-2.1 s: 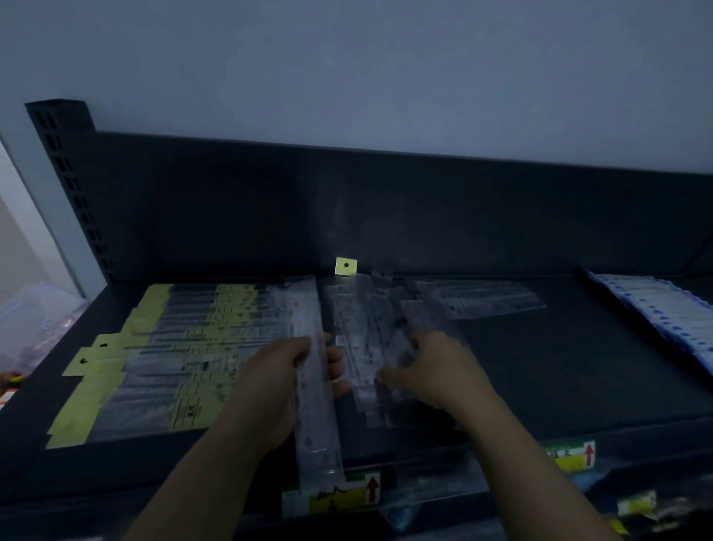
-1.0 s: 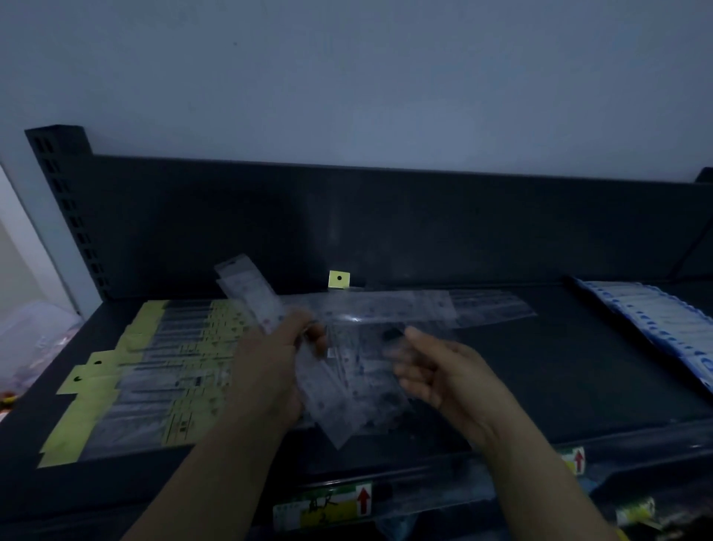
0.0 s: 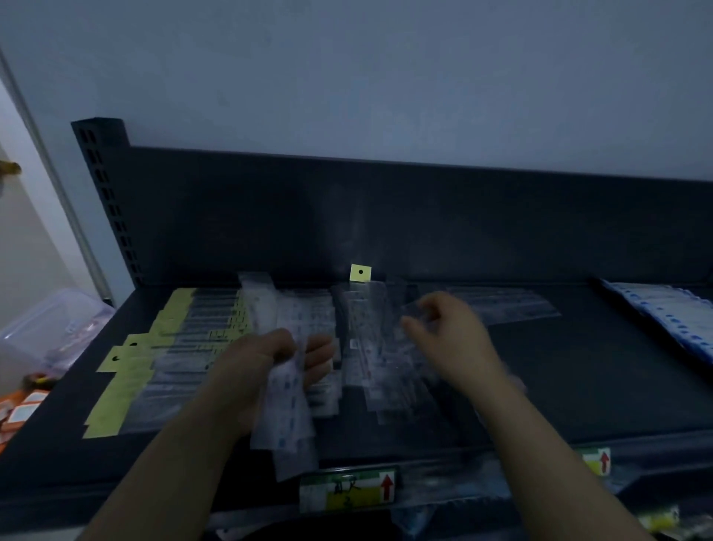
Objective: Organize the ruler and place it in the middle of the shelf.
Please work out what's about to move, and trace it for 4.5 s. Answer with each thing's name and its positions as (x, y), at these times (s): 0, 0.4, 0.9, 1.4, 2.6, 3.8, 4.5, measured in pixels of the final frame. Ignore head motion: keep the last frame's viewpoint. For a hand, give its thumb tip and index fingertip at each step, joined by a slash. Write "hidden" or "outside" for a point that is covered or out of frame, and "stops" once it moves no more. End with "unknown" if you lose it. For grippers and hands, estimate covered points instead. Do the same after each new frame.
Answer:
bundle of clear packaged rulers: (281, 377) (266, 383) (268, 381) (344, 375) (339, 372) (364, 402) (361, 387)
clear packaged ruler: hidden (388, 338) (393, 352) (394, 330) hidden hidden hidden
left hand: (303, 347)/(325, 346) (278, 354)/(302, 340) (283, 354)/(303, 338) (393, 364)/(384, 346) (359, 319)/(359, 346) (388, 380)/(407, 369) (383, 356)/(400, 349)
right hand: (404, 316)/(415, 311) (349, 345)/(389, 337) (373, 334)/(392, 346) (392, 310)/(390, 319) (469, 390)/(493, 400) (477, 366)/(503, 368) (512, 351)/(504, 358)

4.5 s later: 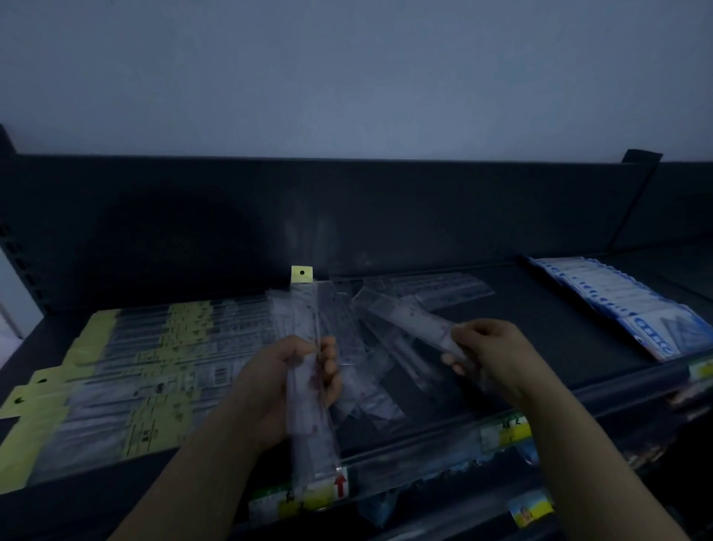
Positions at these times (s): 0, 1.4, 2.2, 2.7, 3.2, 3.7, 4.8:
bundle of clear packaged rulers: (305, 388) (290, 395) (256, 395) (255, 366) (327, 367) (324, 324) (392, 365)
clear packaged ruler: (403, 351) (403, 298) hidden hidden hidden hidden hidden
clear packaged ruler: hidden (373, 369) (360, 382) (401, 368) (370, 295) hidden hidden
left hand: (324, 353)/(342, 344) (306, 331)/(334, 354) (266, 370)/(297, 358) (262, 348)/(287, 326) (351, 333)/(358, 332) (329, 291)/(343, 287) (361, 358)/(357, 336)
right hand: (450, 331)/(444, 339) (438, 329)/(448, 328) (400, 382)/(392, 362) (447, 376)/(444, 362) (402, 329)/(398, 320) (368, 330)/(353, 358) (431, 372)/(428, 356)

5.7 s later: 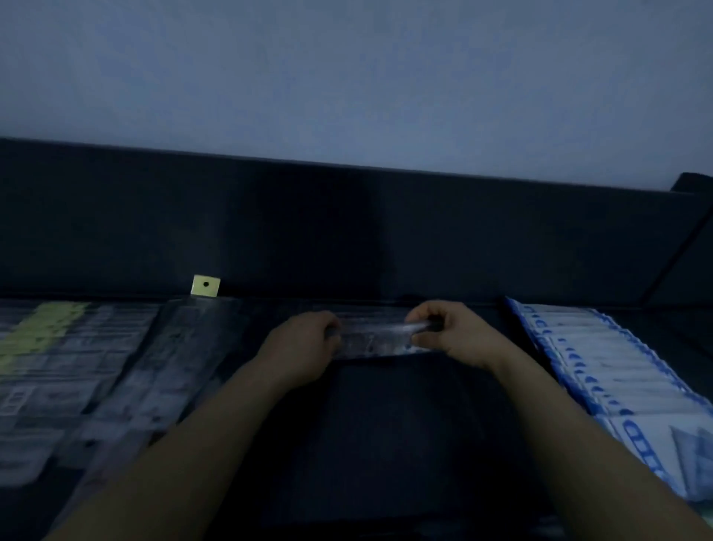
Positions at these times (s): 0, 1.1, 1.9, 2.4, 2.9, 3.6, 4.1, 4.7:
bundle of clear packaged rulers: (377, 339) (376, 370) (373, 376) (379, 378) (341, 371) (346, 380) stops
bundle of clear packaged rulers: hidden hidden hidden hidden hidden hidden (111, 349) (56, 318)
left hand: (340, 332)/(339, 321) (326, 318)/(296, 296) (319, 332)/(294, 300) (362, 362)/(335, 321) (214, 366)/(207, 354) (162, 381)/(138, 379) (82, 345)/(81, 350) (71, 315)/(87, 321)
right hand: (411, 339)/(406, 327) (432, 308)/(431, 297) (418, 330)/(428, 310) (407, 365)/(421, 326) (350, 368)/(357, 318) (193, 370)/(201, 354) (174, 332)/(204, 290) (167, 356)/(212, 357)

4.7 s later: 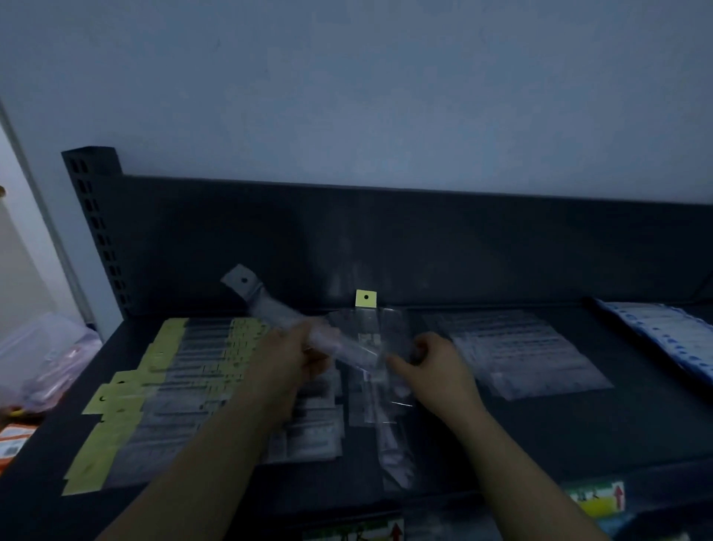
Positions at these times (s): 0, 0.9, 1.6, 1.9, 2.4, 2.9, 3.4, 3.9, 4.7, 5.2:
bundle of clear packaged rulers: (306, 327) (305, 410) (313, 375) (317, 376) (303, 357) (308, 375) (310, 379) (319, 390) (315, 384) (315, 403)
clear packaged ruler: (396, 357) (364, 380) hidden hidden hidden hidden hidden hidden hidden hidden
clear packaged ruler: (392, 441) (392, 441) (392, 441) (392, 441) (389, 432) (394, 398) (406, 348) hidden hidden hidden
clear packaged ruler: hidden hidden hidden hidden hidden hidden hidden (401, 366) (427, 349) (372, 406)
left hand: (317, 324)/(331, 328) (349, 350)/(368, 386) (331, 346)/(348, 359) (335, 354)/(348, 350) (316, 337)/(319, 345) (346, 343)/(344, 353) (343, 343)/(343, 355) (340, 375)/(356, 366) (332, 374)/(346, 363) (338, 336)/(360, 374)
right hand: (383, 356)/(408, 356) (411, 386)/(404, 363) (382, 369)/(406, 374) (378, 361)/(384, 367) (360, 410)/(403, 411) (379, 391)/(382, 404) (435, 346)/(443, 346) (389, 372)/(410, 384) (438, 352)/(435, 359) (424, 412)/(411, 400)

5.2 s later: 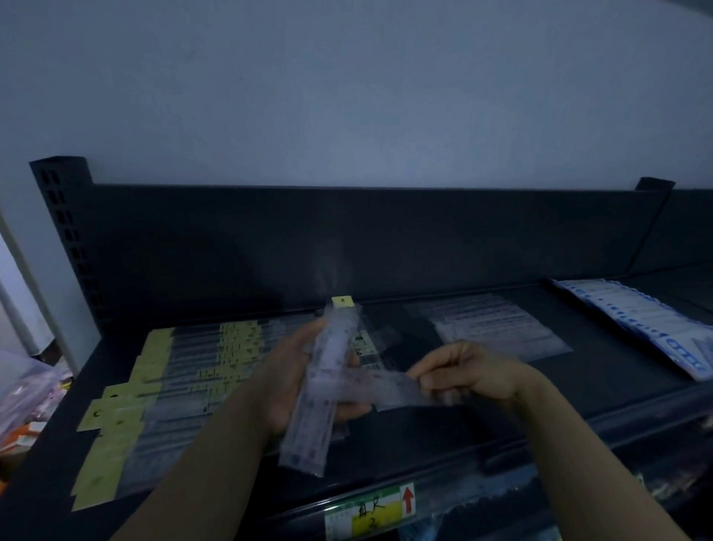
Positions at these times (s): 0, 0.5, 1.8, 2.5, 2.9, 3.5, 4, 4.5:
bundle of clear packaged rulers: (322, 388) (274, 382) (269, 385) (312, 402) (281, 390) (284, 389) (304, 392) (290, 387)
packaged ruler with yellow tab: (365, 349) (365, 349) (365, 349) (365, 349) (365, 349) (365, 349) (386, 344) (400, 320)
clear packaged ruler: hidden hidden (350, 343) (348, 377) hidden hidden hidden hidden
clear packaged ruler: hidden hidden hidden hidden (354, 339) (376, 301) hidden hidden
left hand: (339, 324)/(361, 357) (289, 371)/(309, 342) (281, 372)/(305, 359) (348, 364)/(362, 375) (295, 378)/(318, 358) (292, 355)/(318, 357) (330, 378)/(348, 369) (307, 372)/(327, 361)
right hand: (421, 386)/(408, 377) (378, 365)/(365, 352) (376, 354)/(389, 372) (390, 340)/(386, 350) (359, 369)/(382, 363) (419, 314)/(428, 310) (390, 353)/(403, 351) (418, 330)/(427, 352)

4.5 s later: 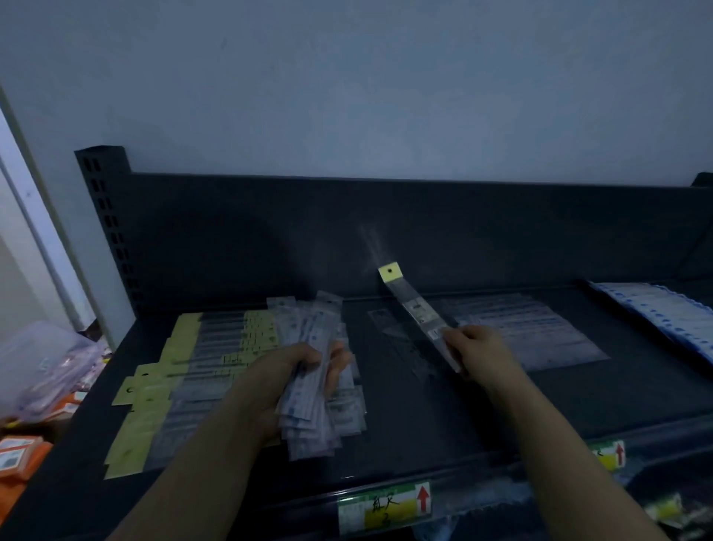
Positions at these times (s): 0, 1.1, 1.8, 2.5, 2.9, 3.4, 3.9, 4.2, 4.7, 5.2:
bundle of clear packaged rulers: (310, 377) (308, 380) (314, 393) (334, 352) (368, 335) (447, 334) (514, 384) (530, 379) (555, 345) (555, 363)
packaged ruler with yellow tab: (423, 317) (372, 357) stops
clear packaged ruler: (403, 344) (420, 368) (372, 379) hidden hidden hidden hidden hidden hidden hidden
left hand: (327, 363)/(347, 354) (323, 367)/(342, 355) (329, 313)/(367, 355) (363, 346)/(367, 320) (388, 311)/(378, 284) (376, 274)/(348, 257) (480, 389)/(475, 373) (538, 399)/(484, 355) (508, 339)/(508, 331) (541, 366)/(517, 372)
right hand: (441, 328)/(449, 350) (408, 378)/(430, 366) (413, 395)/(404, 382) (392, 331)/(380, 353) (403, 381)/(403, 383) (500, 373)/(482, 359) (552, 399)/(544, 374) (565, 388)/(557, 372) (598, 346)/(587, 330) (596, 371)/(570, 330)

